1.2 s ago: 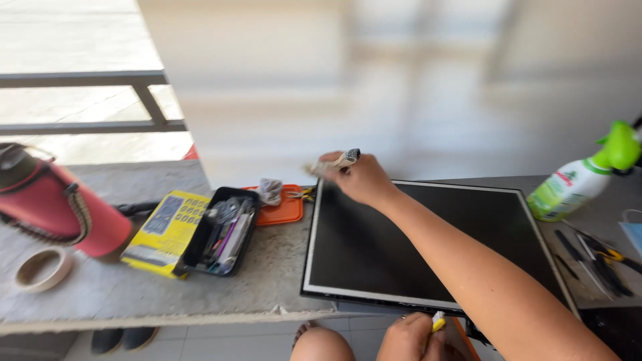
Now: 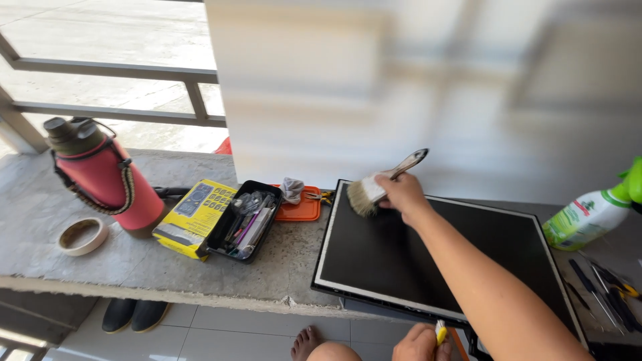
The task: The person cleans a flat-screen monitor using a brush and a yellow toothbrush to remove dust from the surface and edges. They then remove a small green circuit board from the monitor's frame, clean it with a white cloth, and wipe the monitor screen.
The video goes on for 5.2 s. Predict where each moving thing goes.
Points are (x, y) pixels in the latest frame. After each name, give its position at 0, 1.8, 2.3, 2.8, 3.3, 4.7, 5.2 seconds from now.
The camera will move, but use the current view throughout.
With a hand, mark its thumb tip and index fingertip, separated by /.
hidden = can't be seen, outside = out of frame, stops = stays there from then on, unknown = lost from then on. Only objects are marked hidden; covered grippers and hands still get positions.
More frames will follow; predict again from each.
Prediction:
wide wooden paintbrush: (376, 188) outside stops
yellow toothbrush: (441, 337) outside (627, 322) (578, 302) stops
left hand: (449, 341)/(441, 348) outside (505, 359)/outside (349, 336)/(343, 326) (359, 325)/(354, 310) (389, 326)/(388, 309) (392, 329)/(399, 311)
right hand: (377, 179)/(377, 181) (601, 354)/(582, 343) (632, 352)/(626, 347) (579, 341)/(571, 326) outside/(591, 351) (588, 359)/(583, 354) outside/(589, 352)

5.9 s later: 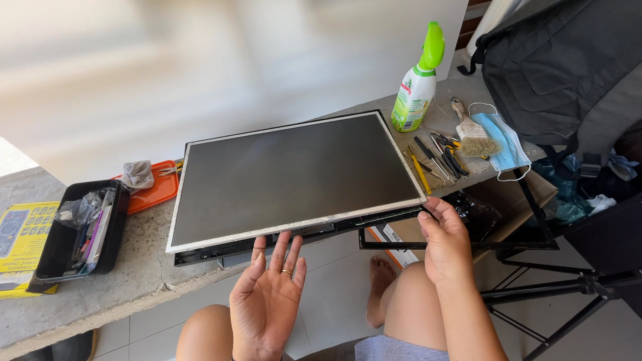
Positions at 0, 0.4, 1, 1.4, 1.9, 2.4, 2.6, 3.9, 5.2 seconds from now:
yellow toothbrush: (419, 171) (419, 171) (419, 171) (419, 171) (419, 171) (419, 171) (419, 171) (419, 171) (409, 252)
narrow green circuit board: (392, 216) (394, 214) (389, 218) (397, 224) (392, 215) (390, 226) (386, 233) (384, 258) (388, 250)
left hand: (264, 259)/(261, 234) (272, 274)/(262, 234) (277, 295)/(264, 233) (280, 294)/(265, 239) (278, 289)/(263, 236) (274, 286)/(265, 242) (263, 289)/(264, 243) (350, 242)/(358, 235) (360, 246)/(366, 238)
right hand: (422, 216)/(427, 202) (416, 217)/(414, 203) (422, 220)/(418, 213) (421, 228)/(420, 217) (429, 209)/(423, 213) (428, 228)/(417, 226) (425, 232)/(411, 230) (454, 209)/(442, 226) (419, 259)/(416, 251)

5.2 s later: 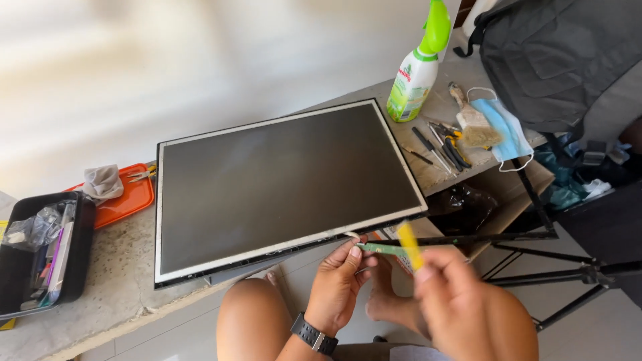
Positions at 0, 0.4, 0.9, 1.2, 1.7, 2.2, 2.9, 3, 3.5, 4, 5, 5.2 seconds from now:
yellow toothbrush: (415, 257) (381, 265) (414, 269) (384, 270) (406, 276) (467, 276) (411, 279) (428, 278) (384, 270) (374, 267) (459, 271) (413, 282)
right hand: (426, 263)/(422, 254) (390, 276)/(387, 271) (414, 282)/(412, 276) (395, 280)/(391, 276) (417, 292)/(415, 285) (471, 295)/(472, 288) (423, 293)/(421, 289) (428, 293)/(427, 289) (393, 280)/(391, 277) (386, 277)/(384, 277) (460, 288)/(459, 283) (428, 290)/(427, 286)

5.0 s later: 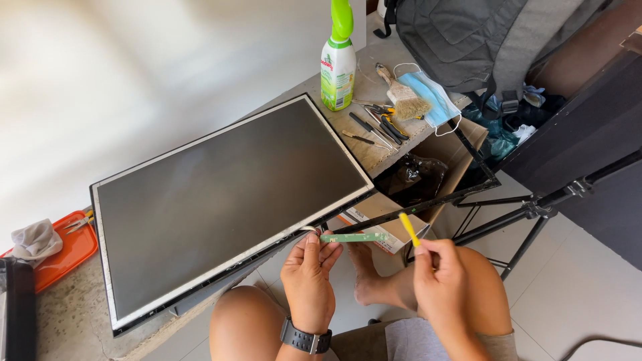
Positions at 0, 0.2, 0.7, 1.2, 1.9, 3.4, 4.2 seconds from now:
yellow toothbrush: (413, 237) (373, 258) (361, 247) (329, 256) (374, 254) (413, 240) (413, 223)
left hand: (311, 237)/(320, 235) (312, 236)/(322, 236) (313, 238)/(319, 234) (304, 241)/(322, 234) (314, 238)/(319, 235) (316, 240)/(320, 234) (351, 246)/(353, 238)
right hand: (418, 252)/(417, 248) (388, 262)/(386, 258) (368, 259)/(366, 253) (338, 261)/(335, 261) (391, 260)/(389, 258) (391, 244)/(389, 235) (411, 231)/(399, 222)

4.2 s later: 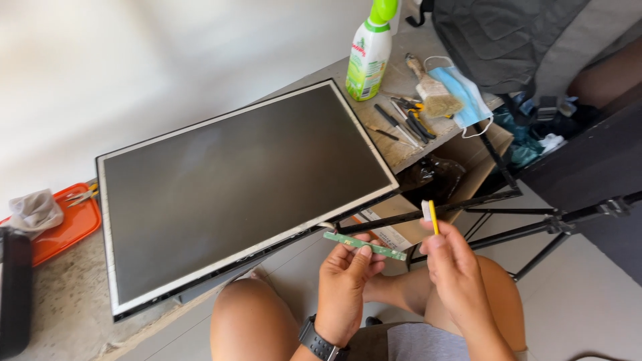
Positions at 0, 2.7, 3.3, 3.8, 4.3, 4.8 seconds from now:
yellow toothbrush: (436, 230) hidden (384, 150) stops
small white sock cloth: (35, 212) (246, 215) (389, 296) (456, 327) (455, 337) (465, 297)
right hand: (434, 238)/(420, 227) (276, 183)/(279, 191) (416, 314)/(417, 305) (448, 315)/(444, 308) (482, 313)/(439, 290) (459, 289)/(451, 278)

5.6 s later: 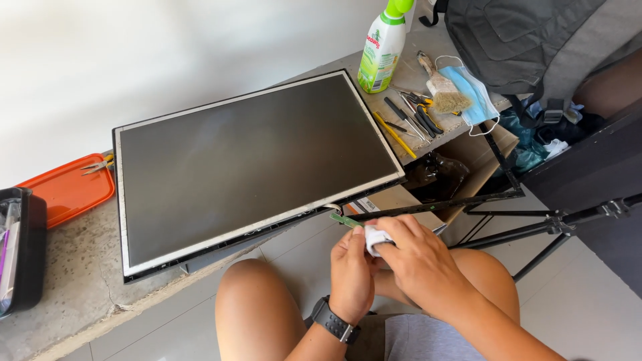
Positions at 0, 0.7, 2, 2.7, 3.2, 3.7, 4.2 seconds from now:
narrow green circuit board: (362, 228) (361, 228) (363, 230) (356, 222) (353, 220) (351, 217) (348, 215)
small white sock cloth: (376, 239) (377, 240) (394, 248) (361, 228) (344, 228) (351, 212) (360, 224)
left hand: (357, 229)/(377, 227) (356, 227)/(377, 227) (357, 226)/(378, 228) (376, 232)/(370, 217) (378, 241)/(379, 249) (374, 241)/(378, 240) (375, 239)/(364, 208)
right hand: (380, 258)/(379, 251) (384, 251)/(388, 252) (401, 253)/(407, 254) (375, 239)/(367, 239) (360, 235)/(358, 243) (359, 225)/(365, 226) (377, 237)/(364, 231)

